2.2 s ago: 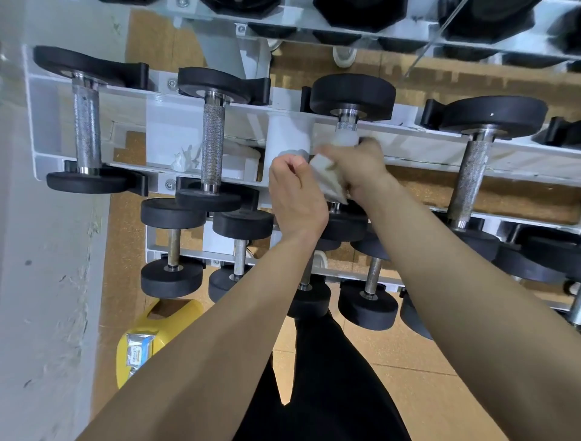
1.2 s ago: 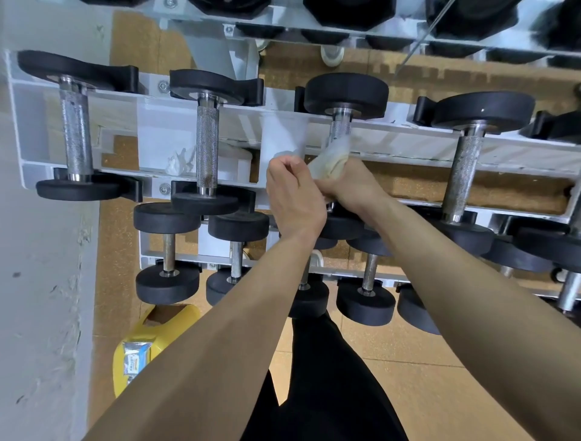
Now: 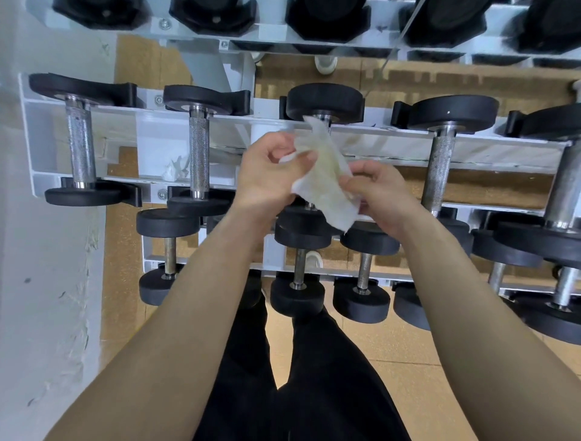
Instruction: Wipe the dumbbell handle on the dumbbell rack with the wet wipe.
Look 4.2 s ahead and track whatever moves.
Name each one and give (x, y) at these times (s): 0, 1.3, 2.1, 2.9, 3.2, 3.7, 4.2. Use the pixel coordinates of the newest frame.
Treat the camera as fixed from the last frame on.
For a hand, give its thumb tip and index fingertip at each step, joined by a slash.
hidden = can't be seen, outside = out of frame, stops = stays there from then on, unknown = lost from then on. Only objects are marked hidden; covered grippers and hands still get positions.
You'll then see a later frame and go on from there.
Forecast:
white wet wipe: (324, 175) (313, 162) (314, 161) (359, 216) (364, 258) (361, 252) (433, 239)
left hand: (312, 159)/(304, 154) (270, 174)/(279, 172) (272, 172)/(281, 173) (356, 186)/(345, 188) (355, 211)/(349, 216) (333, 265)/(331, 221) (412, 209)/(392, 202)
right hand: (336, 181)/(337, 175) (300, 124)/(307, 136) (298, 126)/(299, 138) (364, 205)/(343, 197) (372, 233)/(369, 215) (372, 236)/(368, 213) (475, 207)/(467, 188)

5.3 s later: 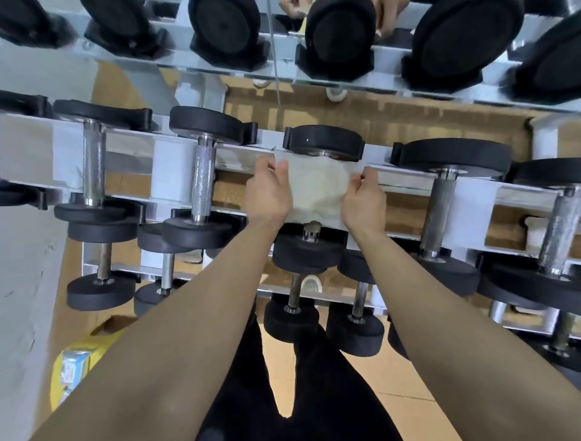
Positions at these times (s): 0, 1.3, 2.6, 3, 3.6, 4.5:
white wet wipe: (317, 189) (304, 182) (314, 179) (311, 189) (307, 185) (312, 194)
left hand: (279, 160)/(276, 170) (282, 186)/(287, 192) stops
right hand: (358, 175)/(358, 179) (300, 165)/(306, 170) (301, 182)/(307, 183) (300, 179)/(296, 185) (295, 164)/(301, 174) (296, 172)/(296, 183)

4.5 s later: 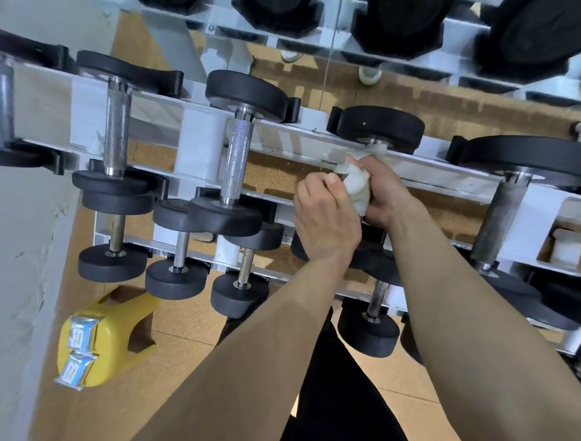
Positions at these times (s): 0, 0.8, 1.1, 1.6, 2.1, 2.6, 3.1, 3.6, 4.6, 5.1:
white wet wipe: (355, 185) (357, 182) (362, 172) (377, 188) (370, 198) (378, 195) (376, 189) (369, 189) (355, 205) (364, 206)
left hand: (326, 175)/(330, 183) (326, 176)/(331, 186) (325, 178)/(329, 185) (391, 188)/(377, 187) (378, 215)/(372, 211) (395, 177)/(393, 189) (379, 146)/(393, 173) (350, 127)/(374, 172) (351, 203)/(358, 205) (392, 202)/(383, 206)
right hand: (340, 160)/(338, 172) (345, 155)/(333, 167) (337, 175)/(340, 185) (397, 216)/(383, 211) (411, 216)/(398, 215) (411, 215)/(396, 213) (408, 214)/(395, 212) (412, 213)/(395, 210) (413, 214)/(397, 211) (419, 217)/(399, 211)

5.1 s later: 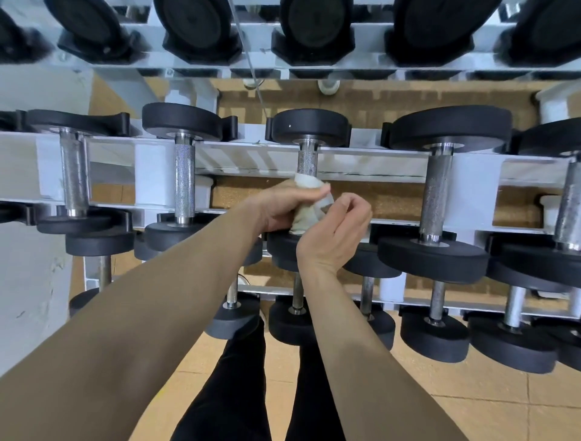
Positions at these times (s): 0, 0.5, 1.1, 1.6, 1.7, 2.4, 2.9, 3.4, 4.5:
white wet wipe: (310, 202) (310, 189) (310, 192) (312, 187) (311, 188) (297, 211) (301, 202) (291, 186) (292, 183)
left hand: (333, 194)/(330, 199) (335, 200)/(318, 200) (338, 188)/(326, 192) (337, 163)/(331, 171) (330, 190)/(320, 190) (300, 209)/(298, 193) (278, 191)/(265, 175) (247, 202)/(253, 194) (255, 193)/(267, 196)
right hand: (350, 201)/(339, 200) (348, 202)/(338, 200) (345, 200)/(336, 199) (344, 199)/(336, 197) (346, 199)/(337, 198) (321, 196)/(318, 196) (340, 187)/(360, 172) (281, 178)/(294, 182) (284, 154)/(297, 161)

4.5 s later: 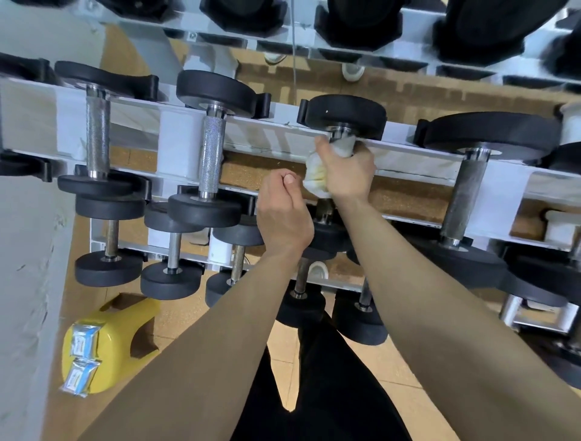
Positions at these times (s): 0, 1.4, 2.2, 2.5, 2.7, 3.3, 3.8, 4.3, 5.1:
white wet wipe: (320, 170) (443, 332) (575, 241) (527, 237) (496, 214) (470, 190) (460, 186) (455, 176) (454, 190)
left hand: (284, 177)/(295, 181) (458, 321)/(453, 328) (567, 206)/(554, 199) (476, 202)/(455, 206) (436, 192)/(433, 186) (426, 190)/(423, 181) (432, 188)/(434, 192) stops
right hand: (316, 140)/(328, 149) (497, 294)/(441, 269) outside/(572, 260) outside/(568, 211) (557, 206)/(546, 187) (504, 188)/(499, 184) (446, 153)/(437, 166) (433, 189)/(434, 194) (428, 201)/(424, 205)

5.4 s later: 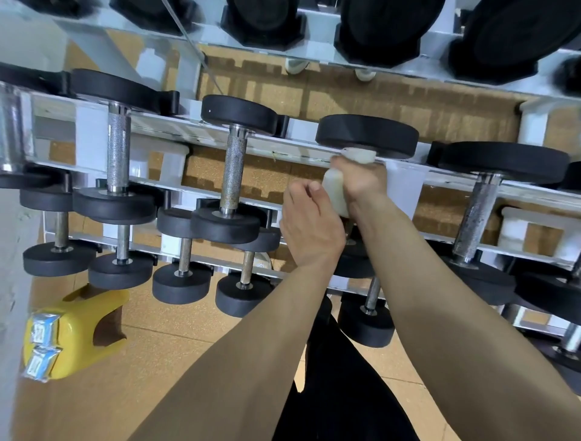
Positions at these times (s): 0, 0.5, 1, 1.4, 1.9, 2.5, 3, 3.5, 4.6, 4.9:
white wet wipe: (338, 186) (350, 187) (337, 185) (357, 190) (343, 184) (349, 185) (360, 190) (351, 178) (357, 152) (351, 181)
right hand: (327, 158)/(336, 163) (324, 195)/(324, 199) (328, 154)/(340, 159) (335, 169)/(346, 179) (323, 154)/(328, 161) (321, 202)/(327, 199) (335, 158)/(348, 168) (324, 198)/(334, 200) (333, 152)/(345, 155) (321, 199)/(322, 203)

